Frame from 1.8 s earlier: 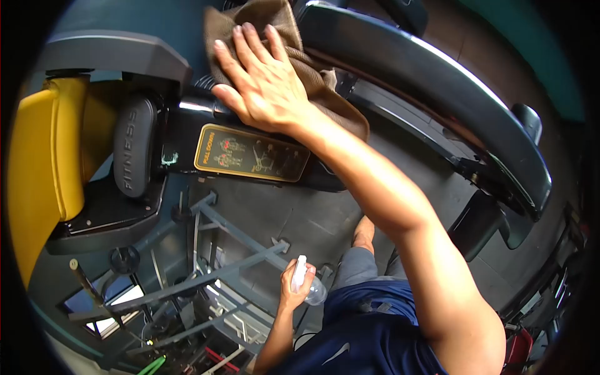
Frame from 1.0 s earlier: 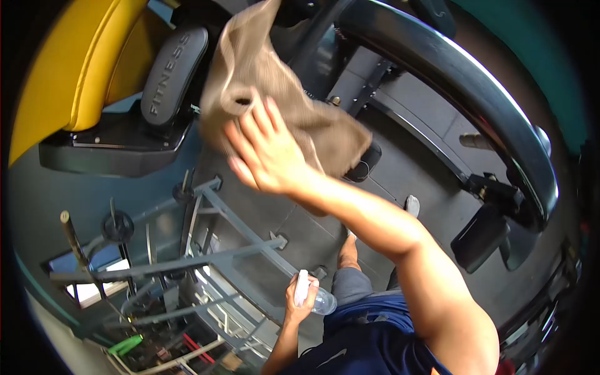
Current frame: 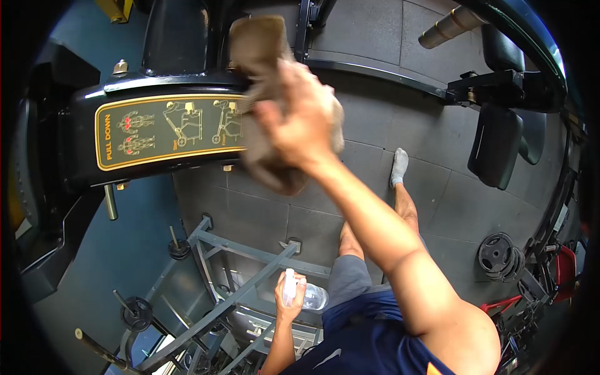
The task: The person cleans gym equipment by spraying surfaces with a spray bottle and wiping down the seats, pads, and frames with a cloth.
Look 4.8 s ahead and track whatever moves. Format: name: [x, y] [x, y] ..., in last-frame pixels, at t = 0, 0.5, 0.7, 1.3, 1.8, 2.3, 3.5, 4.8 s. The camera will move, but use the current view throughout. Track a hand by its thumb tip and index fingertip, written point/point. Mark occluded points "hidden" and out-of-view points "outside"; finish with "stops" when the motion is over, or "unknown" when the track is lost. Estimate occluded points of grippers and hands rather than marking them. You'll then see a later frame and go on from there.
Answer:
brown cleaning cloth: [279, 105] [314, 105] [343, 146] [326, 142] [313, 135] [385, 169] hidden outside
clear spray bottle with white nozzle: [306, 294] [322, 290] [327, 283] [305, 252] [312, 250] [321, 293] [372, 335] outside
left hand: [303, 281]/[301, 280] [314, 276]/[313, 276] [317, 270]/[317, 269] [302, 244]/[300, 242] [307, 241]/[304, 239] [324, 273]/[319, 271] [367, 320]/[369, 324] outside
right hand: [259, 104]/[288, 62] [291, 117]/[318, 84] [332, 94]/[317, 106] [327, 121]/[325, 119] [311, 115]/[311, 111] [430, 132]/[398, 120] unknown

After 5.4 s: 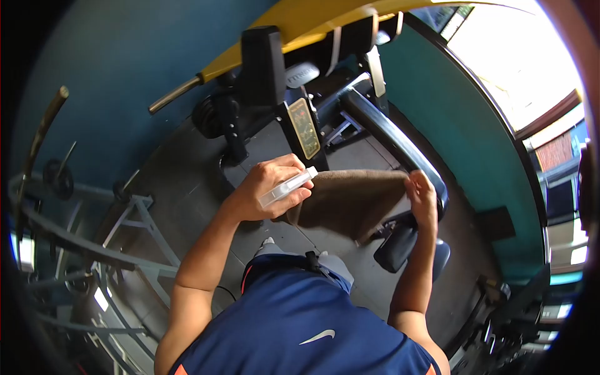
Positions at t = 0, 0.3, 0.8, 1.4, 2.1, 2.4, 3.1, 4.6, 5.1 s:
brown cleaning cloth: [349, 202] [382, 148] [390, 131] [302, 103] [313, 80] [303, 93] [337, 74] [264, 63] [236, 93]
clear spray bottle with white nozzle: [283, 192] [367, 216] [324, 124] [289, 211] [294, 211] [293, 223] [278, 235] [171, 200] [167, 211]
left hand: [307, 190]/[307, 186] [381, 215]/[390, 198] [322, 89]/[314, 90] [282, 185]/[279, 189] [288, 192]/[286, 194] [288, 201]/[285, 205] [263, 214]/[263, 220] [173, 183]/[175, 186] [169, 197]/[170, 198]
right hand: [407, 177]/[408, 180] [390, 138]/[394, 141] [377, 106]/[379, 106] [274, 85]/[272, 83] [282, 73]/[286, 66] [271, 75]/[270, 59] [317, 35]/[315, 36] [250, 72]/[253, 59] [236, 93]/[236, 85]

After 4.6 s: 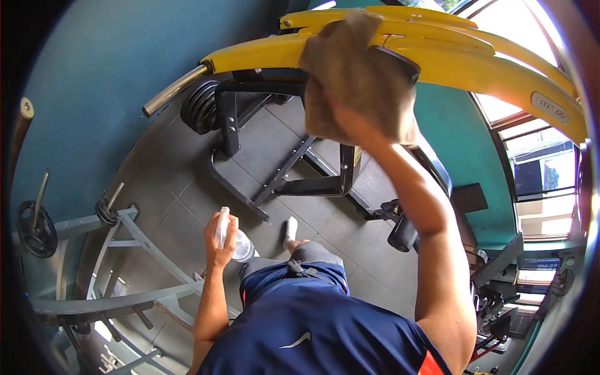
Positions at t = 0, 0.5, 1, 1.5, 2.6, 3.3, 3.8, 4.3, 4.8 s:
brown cleaning cloth: [358, 80] [307, 103] [404, 92] [530, 83] [516, 106] [561, 141] hidden hidden [527, 340]
clear spray bottle with white nozzle: [236, 241] [225, 253] [222, 248] [237, 247] [226, 259] [290, 224] [313, 271] [332, 309] [352, 353]
yellow pull-down machine lever arm: [492, 78] [492, 78] [492, 78] [492, 78] [492, 78] [492, 78] [492, 78] [527, 93] [539, 233]
left hand: [234, 220]/[233, 222] [223, 235]/[221, 235] [224, 227]/[221, 229] [241, 223]/[237, 224] [226, 235]/[224, 235] [292, 235]/[300, 225] unknown
right hand: [340, 86]/[340, 69] [308, 103]/[304, 93] [387, 86]/[404, 65] unknown

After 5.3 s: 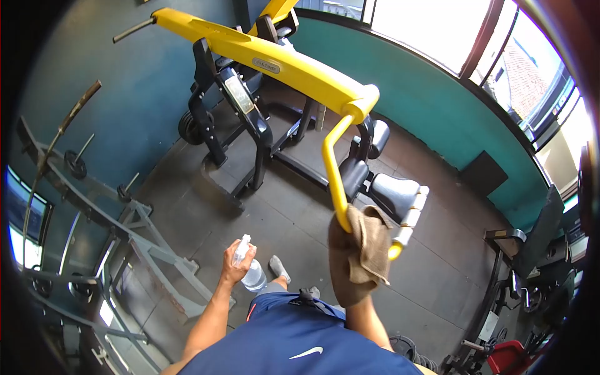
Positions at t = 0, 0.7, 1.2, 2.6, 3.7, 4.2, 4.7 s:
brown cleaning cloth: [359, 253] [294, 244] [277, 238] [301, 149] [254, 83] [245, 73] [221, 60]
clear spray bottle with white nozzle: [249, 269] [240, 266] [216, 251] [261, 130] [220, 202] [218, 206] [223, 211]
yellow pull-down machine lever arm: [262, 56] [256, 82] [251, 95] [251, 87] stops
left hand: [251, 248]/[251, 249] [238, 245]/[236, 248] [211, 237]/[211, 240] [263, 118]/[261, 121] [218, 189]/[217, 194] [214, 194]/[213, 198] [216, 199]/[216, 202]
right hand: [344, 224]/[351, 214] [293, 248]/[294, 246] [274, 244]/[274, 234] [298, 137]/[307, 135] [243, 73]/[251, 62] [241, 61]/[245, 57] [204, 67]/[202, 57]

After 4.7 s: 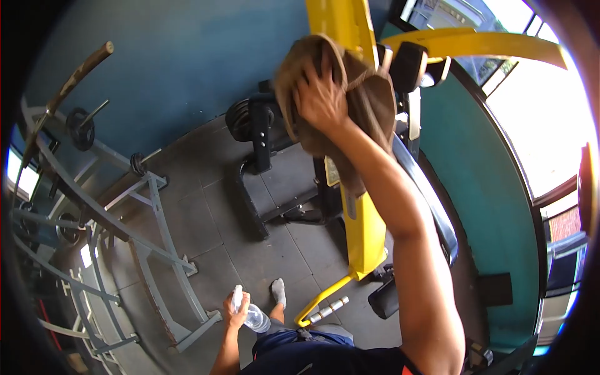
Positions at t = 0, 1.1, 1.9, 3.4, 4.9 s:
brown cleaning cloth: [336, 101] [338, 58] [366, 146] [370, 220] [366, 228]
clear spray bottle with white nozzle: [251, 315] [237, 316] [237, 318] [247, 331] [261, 369]
left hand: [247, 296]/[245, 296] [228, 297]/[227, 297] [229, 297]/[226, 293] [240, 309]/[237, 306] [244, 356]/[243, 354]
right hand: [297, 99]/[300, 72] [317, 18]/[323, 11] [399, 93]/[382, 78] [363, 198]/[365, 201] [342, 228]/[343, 211]

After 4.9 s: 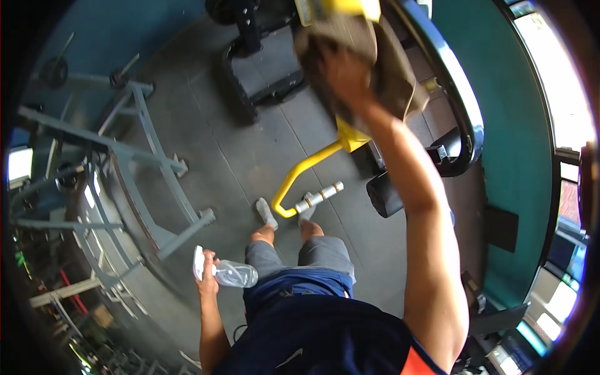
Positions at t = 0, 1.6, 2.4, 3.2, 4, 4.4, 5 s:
brown cleaning cloth: [356, 70] [314, 213] [307, 202] [330, 108] [283, 37] hidden hidden
clear spray bottle with white nozzle: [228, 272] [237, 288] [233, 295] [177, 240] [160, 147] [149, 96] [144, 25]
left hand: [207, 255]/[208, 252] [229, 275]/[228, 273] [225, 281]/[225, 280] [171, 224]/[171, 223] [160, 129]/[161, 131] [149, 75]/[152, 80] [152, 7]/[154, 11]
right hand: [322, 69]/[322, 46] [309, 220]/[313, 216] [308, 204]/[304, 207] [292, 78]/[318, 72] [306, 32]/[311, 32] unknown

